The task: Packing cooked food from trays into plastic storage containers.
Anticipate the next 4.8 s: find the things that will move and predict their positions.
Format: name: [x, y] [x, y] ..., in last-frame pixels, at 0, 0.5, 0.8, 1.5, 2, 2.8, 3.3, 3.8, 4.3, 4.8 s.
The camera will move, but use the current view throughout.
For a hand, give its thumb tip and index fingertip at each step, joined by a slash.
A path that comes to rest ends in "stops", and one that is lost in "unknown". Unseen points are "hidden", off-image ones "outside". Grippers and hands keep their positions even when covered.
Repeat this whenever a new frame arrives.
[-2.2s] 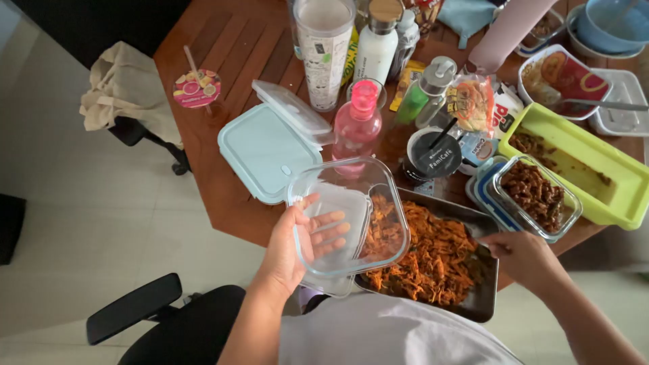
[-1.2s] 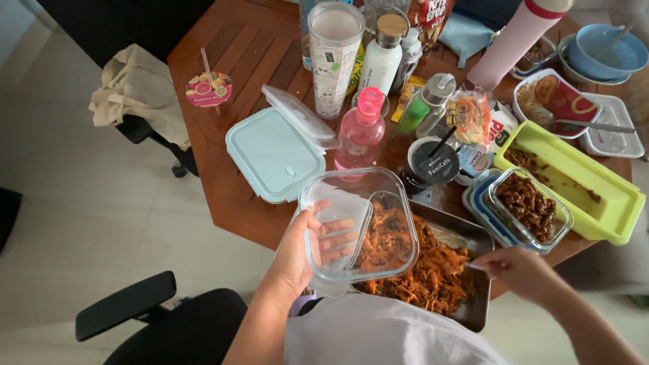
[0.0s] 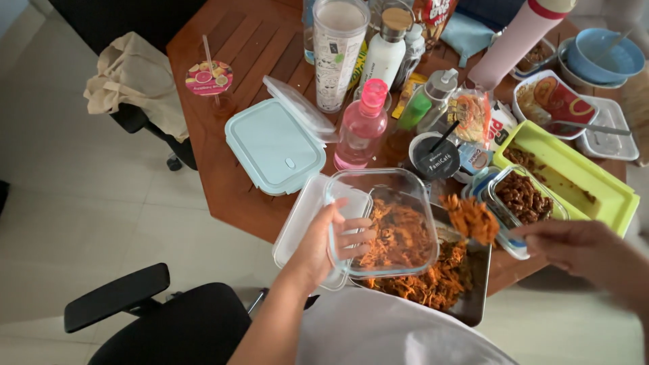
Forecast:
clear square glass container: [383, 222] [419, 225] [412, 223] [412, 215] [405, 209] [397, 210] [367, 209] [365, 210] stops
metal spoon: [499, 232] [438, 246] [427, 223] [434, 231] [430, 240] [450, 213] [478, 233] [458, 244] [439, 239] [462, 240]
left hand: [336, 208]/[346, 200] [376, 214]/[387, 203] [366, 213]/[378, 204] [363, 203]/[375, 191] [351, 194]/[368, 193] [345, 196]/[361, 193] [320, 204]/[335, 188] [318, 210]/[333, 190] stops
right hand: [529, 243]/[520, 238] [453, 258]/[439, 238] [479, 264]/[446, 231] [500, 269]/[467, 244] [511, 274]/[464, 245] [505, 238]/[477, 214] [513, 254]/[499, 243] [471, 255]/[464, 244] [453, 251]/[445, 241] [483, 254]/[473, 247]

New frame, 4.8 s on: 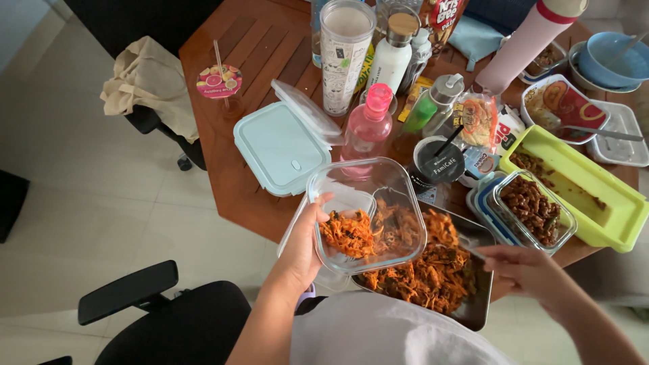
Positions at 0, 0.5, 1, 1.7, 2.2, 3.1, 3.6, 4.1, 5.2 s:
clear square glass container: [366, 214] [395, 221] [418, 230] [415, 226] [382, 215] [366, 213] [371, 213] [376, 215] [377, 216]
metal spoon: [469, 246] [481, 222] [441, 207] [438, 213] [513, 211] [437, 237] [428, 245] [431, 253] [532, 232]
left hand: [321, 212]/[335, 194] [348, 208]/[361, 197] [373, 218]/[385, 204] [368, 216]/[378, 208] [334, 212]/[352, 196] [319, 211]/[342, 202] [324, 208]/[344, 195] [329, 212]/[349, 196] [335, 213]/[355, 200]
right hand: [490, 261]/[480, 254] [520, 242]/[504, 232] [502, 264]/[467, 215] [486, 249]/[465, 228] [561, 232]/[547, 221] [463, 249]/[443, 236] [455, 252]/[434, 243] [447, 257]/[435, 250] [576, 245]/[555, 239]

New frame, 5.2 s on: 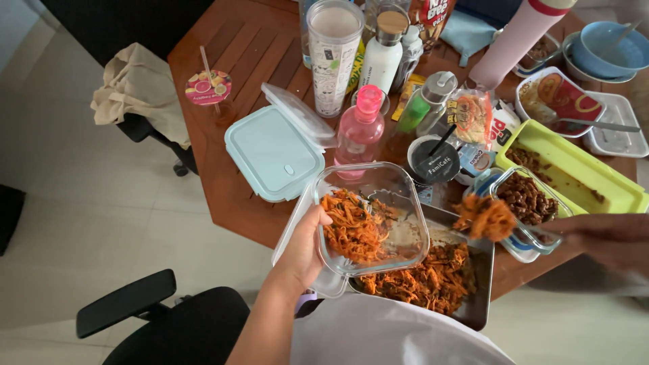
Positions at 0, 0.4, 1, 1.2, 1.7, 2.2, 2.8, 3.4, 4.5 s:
clear square glass container: [370, 218] [392, 218] [403, 222] [400, 220] [400, 227] [387, 215] [357, 212] [352, 216] [349, 217]
metal spoon: [527, 228] [549, 199] [451, 196] [460, 199] [448, 209] [499, 186] [427, 223] [407, 221] [428, 240]
left hand: [328, 217]/[348, 202] [346, 209]/[355, 207] [353, 214]/[368, 206] [351, 212]/[370, 207] [353, 217]/[364, 209] [339, 213]/[358, 202] [309, 214]/[332, 203] [303, 218]/[326, 204] [301, 221]/[324, 207]
right hand: [572, 240]/[551, 234] [608, 220]/[583, 201] [504, 228]/[475, 201] [527, 230]/[489, 211] [518, 240]/[485, 219] [558, 218]/[532, 201] [450, 247]/[430, 223] [435, 222]/[415, 214] [461, 239]/[434, 235]

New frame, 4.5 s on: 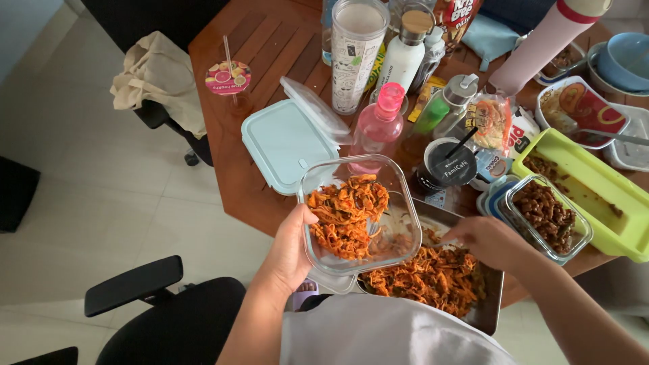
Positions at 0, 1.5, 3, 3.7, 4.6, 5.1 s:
clear square glass container: [360, 214] [402, 214] [389, 214] [386, 211] [379, 212] [377, 217]
metal spoon: [436, 243] [453, 229] [446, 220] [439, 224] [469, 242] [469, 255]
left hand: [312, 215]/[335, 202] [356, 204]/[373, 199] [342, 208]/[361, 194] [338, 206]/[357, 186] [333, 207]/[352, 189] [332, 211]/[352, 192]
right hand: [470, 244]/[442, 238] [477, 232]/[461, 226] [521, 266]/[488, 210] [499, 261]/[475, 214] [503, 259]/[487, 246] [493, 259]/[480, 249]

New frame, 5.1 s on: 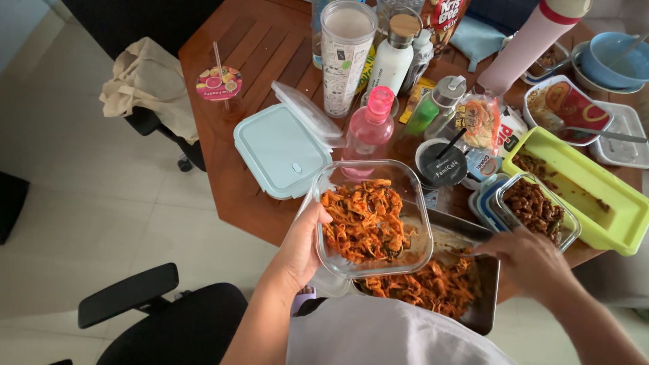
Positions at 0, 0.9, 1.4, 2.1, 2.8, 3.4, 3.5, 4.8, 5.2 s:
clear square glass container: [372, 218] [370, 217] [367, 218] [364, 216] [368, 216] [392, 229] [395, 231] [383, 221] [350, 216]
metal spoon: [464, 252] [460, 252] [452, 274] [430, 267] [507, 217] [451, 201] [443, 201] [468, 180] [469, 236]
left hand: [327, 214]/[347, 194] [324, 211]/[344, 193] [321, 213]/[342, 199] [317, 213]/[339, 200] [325, 213]/[343, 195] [345, 216]/[361, 205] [349, 216]/[364, 205] [334, 215]/[354, 201] [302, 216]/[327, 203]
right hand: [488, 256]/[475, 247] [484, 260]/[470, 252] [476, 275]/[464, 268] [447, 276]/[436, 266] [554, 237]/[536, 226] [481, 217]/[467, 204] [473, 218]/[460, 204] [512, 206]/[507, 188] [485, 245]/[484, 238]

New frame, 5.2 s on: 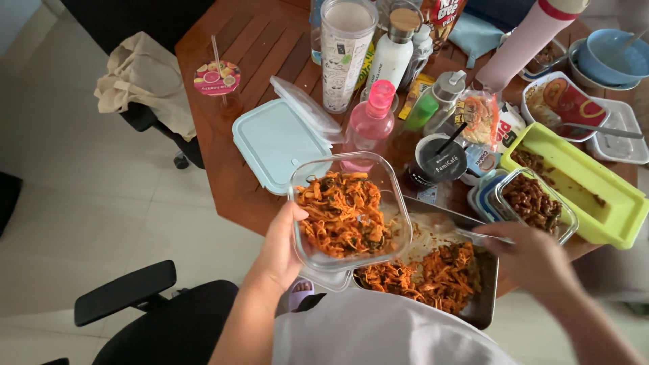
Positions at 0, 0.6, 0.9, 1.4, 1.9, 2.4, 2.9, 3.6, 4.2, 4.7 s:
clear square glass container: [350, 211] [352, 220] [348, 219] [353, 217] [358, 217] [391, 217] [384, 219] [369, 218] stops
metal spoon: [467, 232] [411, 238] [427, 259] [424, 266] [466, 248] [453, 219] [448, 211] [496, 232] [499, 270] [482, 283]
left hand: [302, 210]/[327, 198] [304, 218]/[328, 208] [300, 216]/[323, 204] [308, 213]/[329, 199] [314, 214]/[335, 196] [342, 204]/[350, 184] [334, 205]/[354, 200] [323, 208]/[345, 196] [328, 209]/[349, 202] [325, 213]/[347, 203]
right hand: [482, 242]/[482, 234] [430, 243]/[415, 237] [446, 259]/[435, 255] [440, 270]/[430, 263] [490, 258]/[478, 249] [492, 228]/[477, 217] [518, 223]/[487, 203] [548, 245]/[524, 228] [524, 278]/[514, 268] [500, 290]/[491, 281]

